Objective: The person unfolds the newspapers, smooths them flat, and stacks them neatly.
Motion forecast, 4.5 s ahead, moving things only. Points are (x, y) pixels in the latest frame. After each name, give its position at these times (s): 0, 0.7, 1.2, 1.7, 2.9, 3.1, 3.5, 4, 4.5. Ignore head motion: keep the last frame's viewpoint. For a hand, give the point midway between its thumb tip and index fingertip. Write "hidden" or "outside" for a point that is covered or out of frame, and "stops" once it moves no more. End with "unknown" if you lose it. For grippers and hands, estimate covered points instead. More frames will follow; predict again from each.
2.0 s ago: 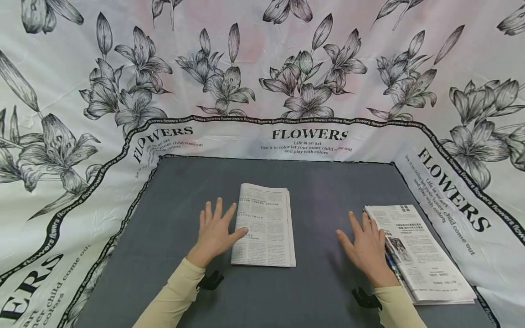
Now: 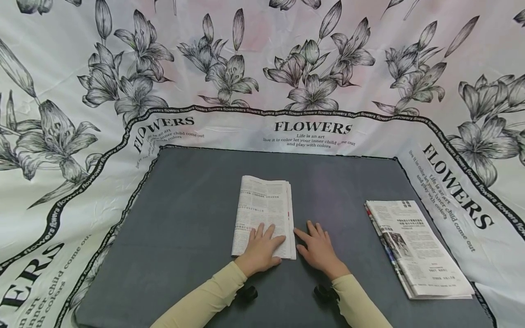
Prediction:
newspaper with red masthead and orange page: (265, 216) (265, 216) (265, 216) (265, 217) (245, 215) (237, 215) stops
left hand: (287, 248) (288, 249) (287, 245) (283, 235) (202, 216) (190, 224) (185, 235) (178, 235) (180, 242)

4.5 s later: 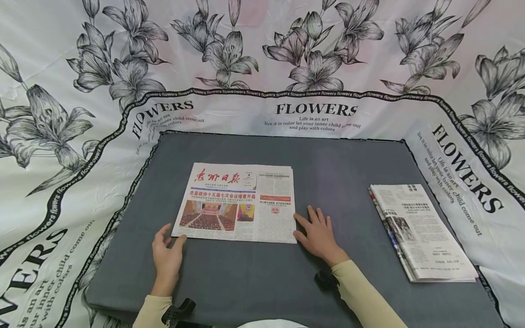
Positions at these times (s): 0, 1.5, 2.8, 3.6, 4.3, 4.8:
newspaper with red masthead and orange page: (238, 201) (254, 191) (266, 201) (274, 201) stops
left hand: (182, 229) (222, 186) (257, 194) (265, 192) unknown
right hand: (299, 223) (286, 240) (298, 217) (296, 222) (301, 221) (301, 221)

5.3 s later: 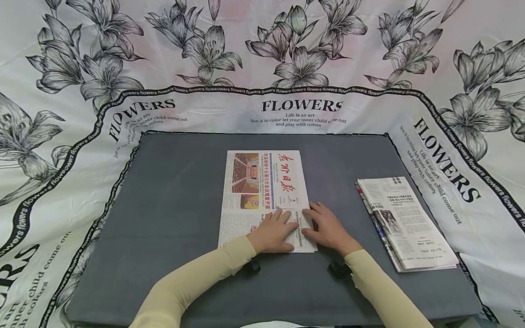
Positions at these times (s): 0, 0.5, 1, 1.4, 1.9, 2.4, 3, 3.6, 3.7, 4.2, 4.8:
newspaper with red masthead and orange page: (266, 197) (266, 197) (265, 197) (265, 197) (266, 197) (266, 197) (266, 197) (261, 196) (259, 196) (246, 195) (228, 195)
left hand: (300, 234) (308, 240) (308, 238) (307, 234) (304, 227) (304, 218) (292, 198) (255, 181) (246, 180) (211, 177) (164, 190)

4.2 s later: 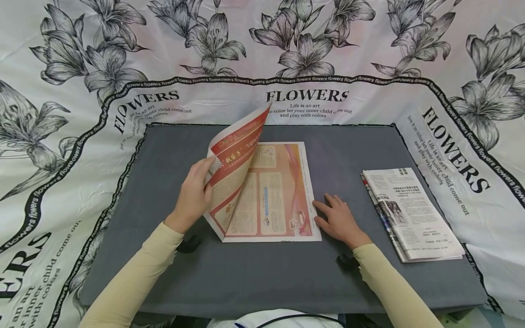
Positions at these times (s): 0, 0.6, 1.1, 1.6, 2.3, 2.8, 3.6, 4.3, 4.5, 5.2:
newspaper with red masthead and orange page: (250, 187) (233, 187) (230, 187) (229, 188) (228, 187) (228, 187) (231, 185) (241, 186) (242, 187) (261, 197)
left hand: (215, 169) (170, 182) (162, 197) (163, 207) (186, 204) (258, 216) (256, 214) (255, 202) (255, 204) (263, 218)

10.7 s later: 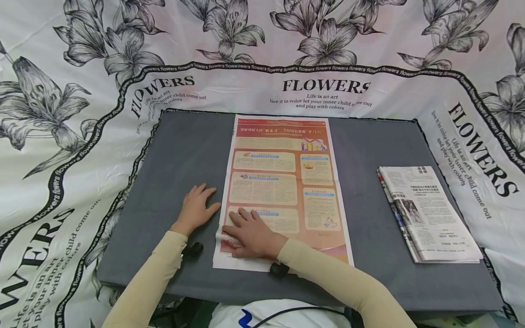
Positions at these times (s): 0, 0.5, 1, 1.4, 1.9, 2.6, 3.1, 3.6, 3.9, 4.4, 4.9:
newspaper with red masthead and orange page: (282, 181) (282, 181) (281, 182) (281, 182) (283, 182) (302, 185) (330, 185) (338, 184) (339, 184) (334, 182) (323, 183)
right hand: (230, 239) (231, 225) (233, 219) (240, 213) (269, 182) (352, 154) (437, 165) (503, 189) (511, 210) (487, 228) (458, 236)

